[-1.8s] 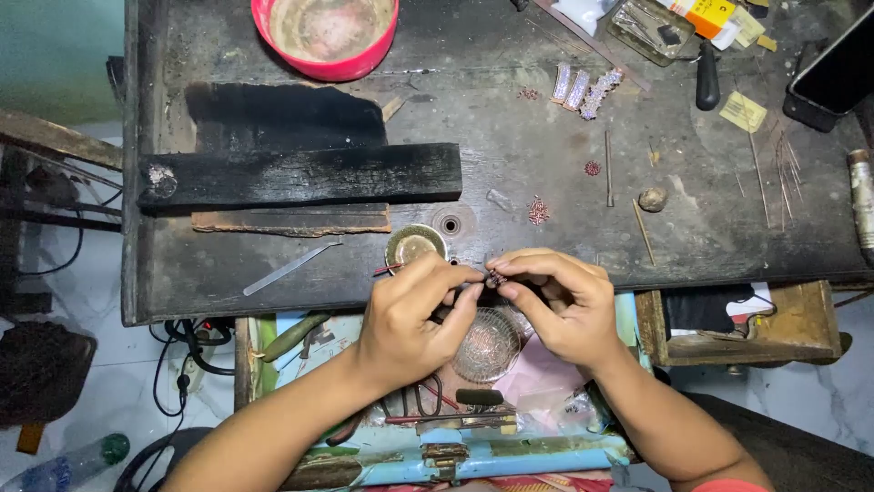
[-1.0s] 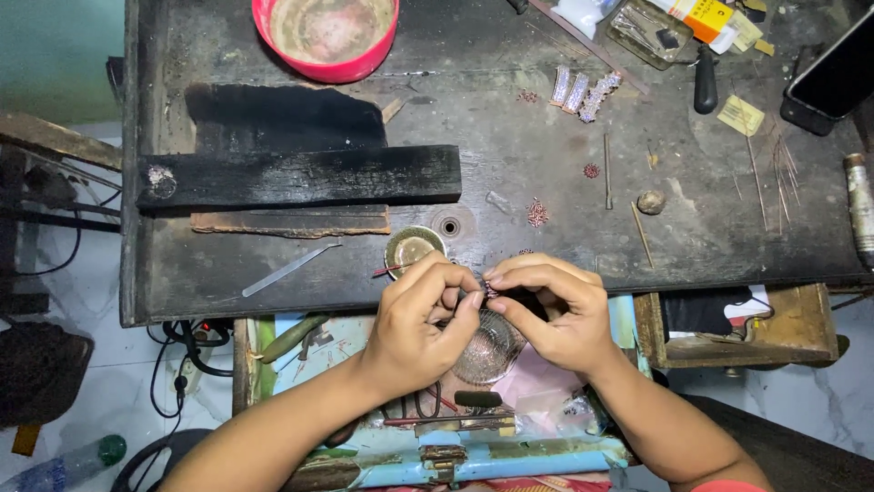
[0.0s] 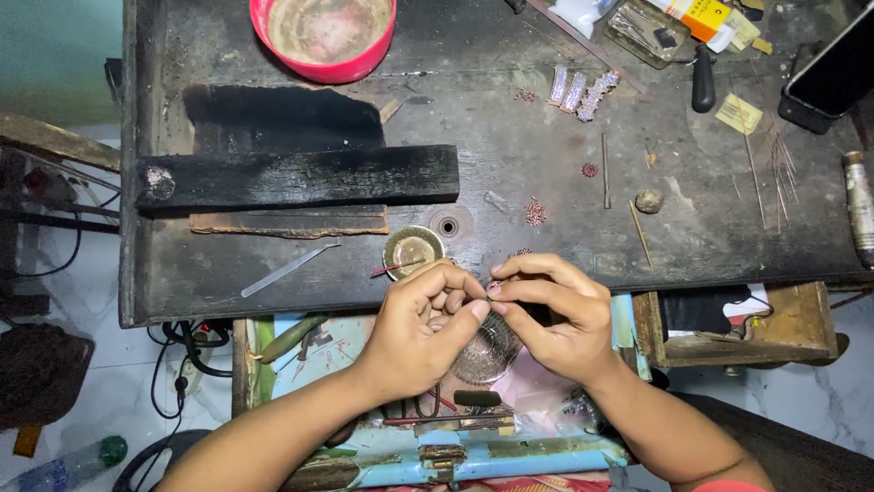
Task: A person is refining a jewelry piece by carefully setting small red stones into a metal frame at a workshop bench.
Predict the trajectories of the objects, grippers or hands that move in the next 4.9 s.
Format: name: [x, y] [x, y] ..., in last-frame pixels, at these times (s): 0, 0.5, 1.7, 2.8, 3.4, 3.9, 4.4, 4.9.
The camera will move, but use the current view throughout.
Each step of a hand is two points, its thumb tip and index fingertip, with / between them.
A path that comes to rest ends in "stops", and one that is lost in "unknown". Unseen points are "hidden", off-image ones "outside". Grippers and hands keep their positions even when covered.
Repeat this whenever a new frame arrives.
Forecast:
small round red jewelry piece: [493, 288] [487, 289] [520, 252] [489, 290] [488, 291] [486, 290] [486, 292] [495, 280]
left hand: [483, 303]/[481, 298] [477, 299]/[478, 301] [478, 282]/[483, 277] [478, 296]/[485, 299] stops
right hand: [493, 295]/[491, 295] [489, 295]/[488, 297] [517, 255]/[520, 247] [498, 292]/[499, 285] [491, 295]/[489, 295] [491, 294]/[491, 296] [490, 295]/[490, 297] [497, 284]/[498, 279]

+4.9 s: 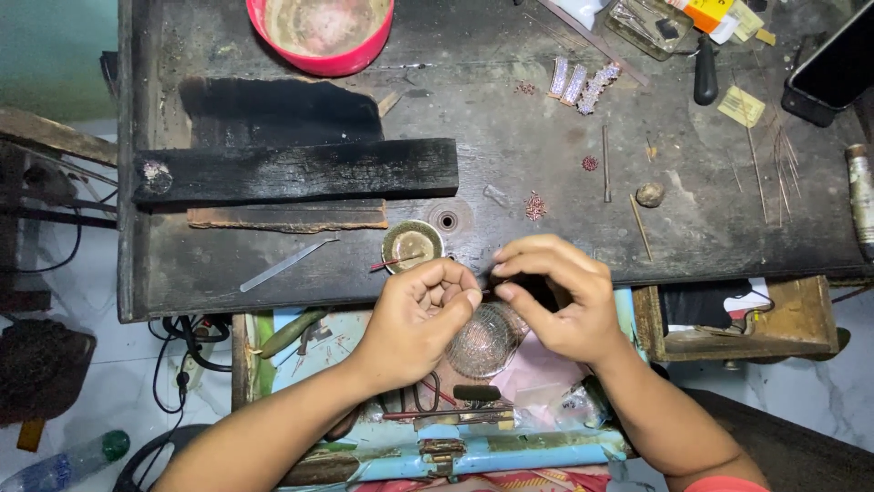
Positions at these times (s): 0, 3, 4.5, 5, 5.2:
small round red jewelry piece: [494, 275] [536, 269] [523, 211] [542, 220] [544, 222]
needle file with red handle: [447, 413] hidden [473, 427] [527, 319] [526, 310]
left hand: [476, 294]/[482, 288] outside [438, 430]/[450, 423] [513, 342]/[531, 322] [513, 332]/[530, 312]
right hand: [496, 279]/[497, 274] [535, 272]/[570, 248] [526, 210]/[553, 206] [542, 217]/[567, 215] [547, 224]/[577, 216]

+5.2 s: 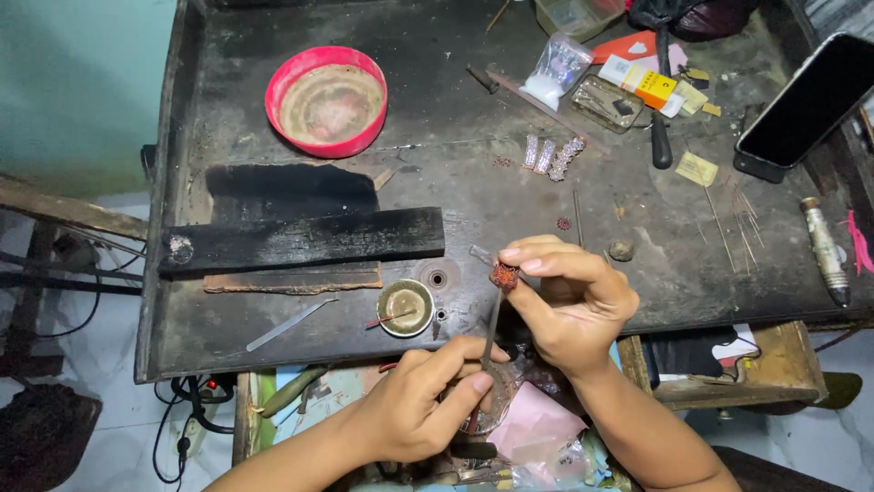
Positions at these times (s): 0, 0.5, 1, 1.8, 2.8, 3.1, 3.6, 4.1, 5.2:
small round red jewelry piece: [504, 276] [497, 275] [499, 267] [498, 274] [496, 309] [494, 307] [492, 306] [492, 308] [500, 309]
needle file with red handle: [486, 355] [482, 353] [478, 347] [472, 353] [483, 378] stops
left hand: [483, 377]/[501, 359] [479, 374]/[497, 351] [473, 365]/[493, 344] [469, 365]/[492, 344] [481, 396]/[502, 379] [482, 399]/[503, 382] [483, 397]/[504, 380] [485, 399]/[507, 379] [481, 403]/[507, 374]
right hand: [507, 278]/[531, 271] [498, 277]/[518, 273] [502, 266]/[512, 268] [500, 274]/[515, 274] [498, 315]/[513, 306] [501, 317]/[512, 306] [497, 312]/[508, 306] [496, 315]/[508, 306] [499, 310]/[517, 305]

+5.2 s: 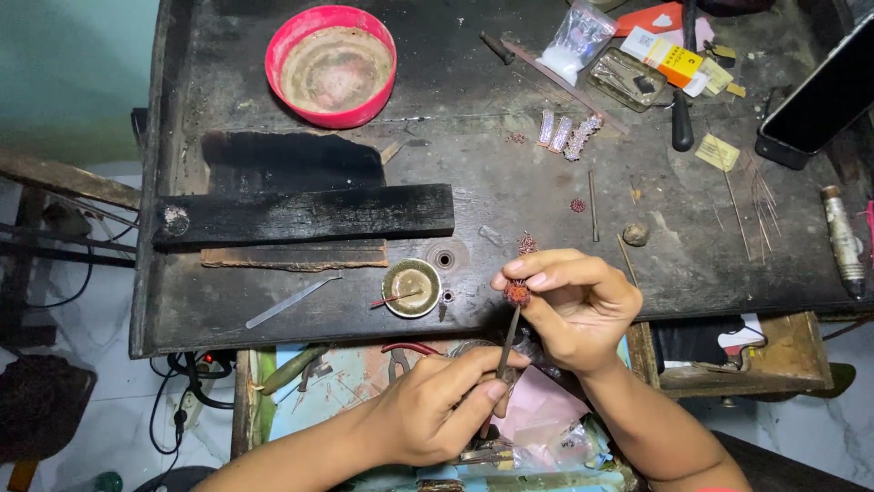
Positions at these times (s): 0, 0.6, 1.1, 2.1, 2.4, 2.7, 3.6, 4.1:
small round red jewelry piece: [518, 292] [518, 289] [515, 290] [535, 287] [539, 284] [537, 286] [526, 274] [517, 260]
needle file with red handle: [503, 364] [503, 365] [499, 364] [518, 440] [494, 456] [518, 430] [489, 453] [481, 444]
left hand: [495, 388]/[522, 359] [495, 388]/[522, 359] [493, 383]/[520, 355] [497, 457]/[489, 441] [461, 465]/[481, 455] [522, 442]/[526, 444] [445, 466]/[454, 451] [434, 452]/[443, 445]
right hand: [516, 293]/[536, 288] [517, 291]/[541, 289] [517, 293]/[534, 289] [535, 289]/[558, 281] [535, 285]/[563, 278] [533, 289]/[561, 281] [525, 287]/[528, 257] [523, 261]/[527, 251]

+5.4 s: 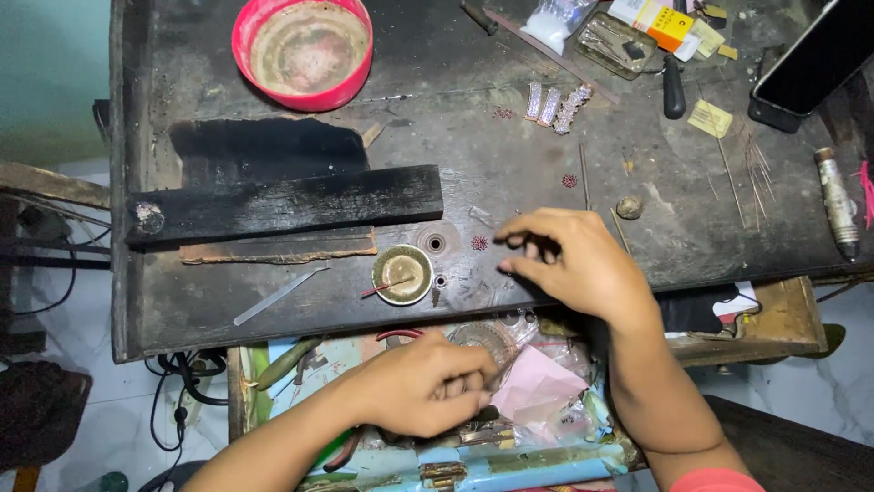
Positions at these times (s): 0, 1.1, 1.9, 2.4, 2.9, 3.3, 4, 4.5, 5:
needle file with red handle: [492, 383] [478, 344] [479, 339] [476, 335] [470, 326] [472, 330] [474, 336] [476, 336] [488, 349]
left hand: [483, 397]/[484, 394] [479, 358]/[490, 348] [481, 356]/[489, 349] [478, 351]/[488, 345] [476, 344]/[481, 340] [475, 346]/[485, 339] [473, 350]/[491, 338] [490, 360]/[481, 358] [491, 367]/[500, 357]
right hand: [499, 264]/[497, 243] [497, 264]/[517, 260] [492, 265]/[507, 261] [488, 265]/[500, 266] [491, 258]/[502, 258] [497, 264]/[507, 266] [508, 266]/[513, 271] [501, 263]/[514, 261] [510, 261]/[526, 252]

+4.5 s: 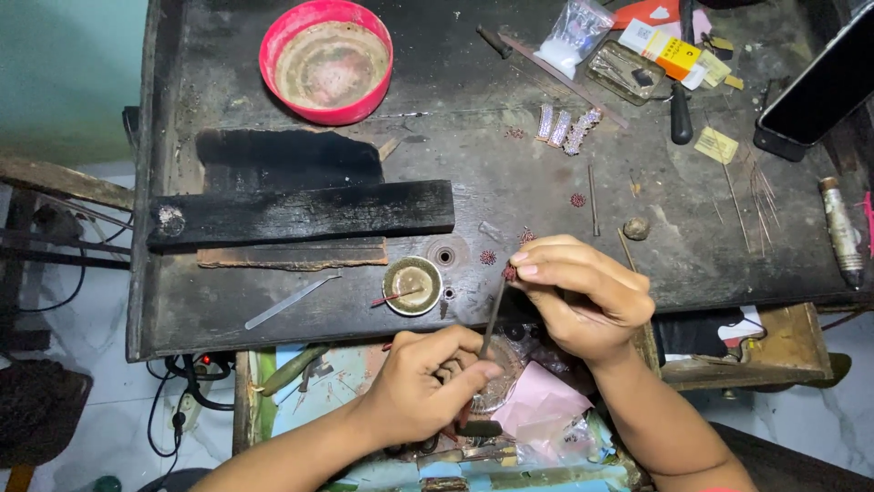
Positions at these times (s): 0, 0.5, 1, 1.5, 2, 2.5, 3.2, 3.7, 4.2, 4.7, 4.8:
small round red jewelry piece: [509, 273] [518, 270] [529, 272] [534, 275] [521, 284] [502, 290] [496, 276] [502, 278] [503, 277] [510, 270] [511, 269]
needle file with red handle: [485, 346] [496, 358] [498, 367] [498, 368] [502, 362] [496, 359] [480, 341] [480, 342] [479, 342] [497, 363] [501, 368]
left hand: [498, 369]/[489, 367] [499, 376]/[508, 367] [499, 382]/[510, 372] [501, 384]/[509, 371] [506, 382]/[520, 370] [498, 375]/[515, 364] [476, 353]/[504, 326] [476, 358]/[504, 329] [475, 357]/[503, 327] [498, 377]/[513, 365] [503, 381]/[510, 384]
right hand: [512, 274]/[525, 273] [520, 273]/[537, 264] [528, 270]/[538, 266] [527, 279]/[552, 266] [514, 283]/[538, 276] [499, 288]/[516, 283] [504, 279]/[511, 274] [513, 277]/[516, 278] [515, 275]/[518, 276] [516, 267]/[525, 259] [519, 266]/[529, 255]

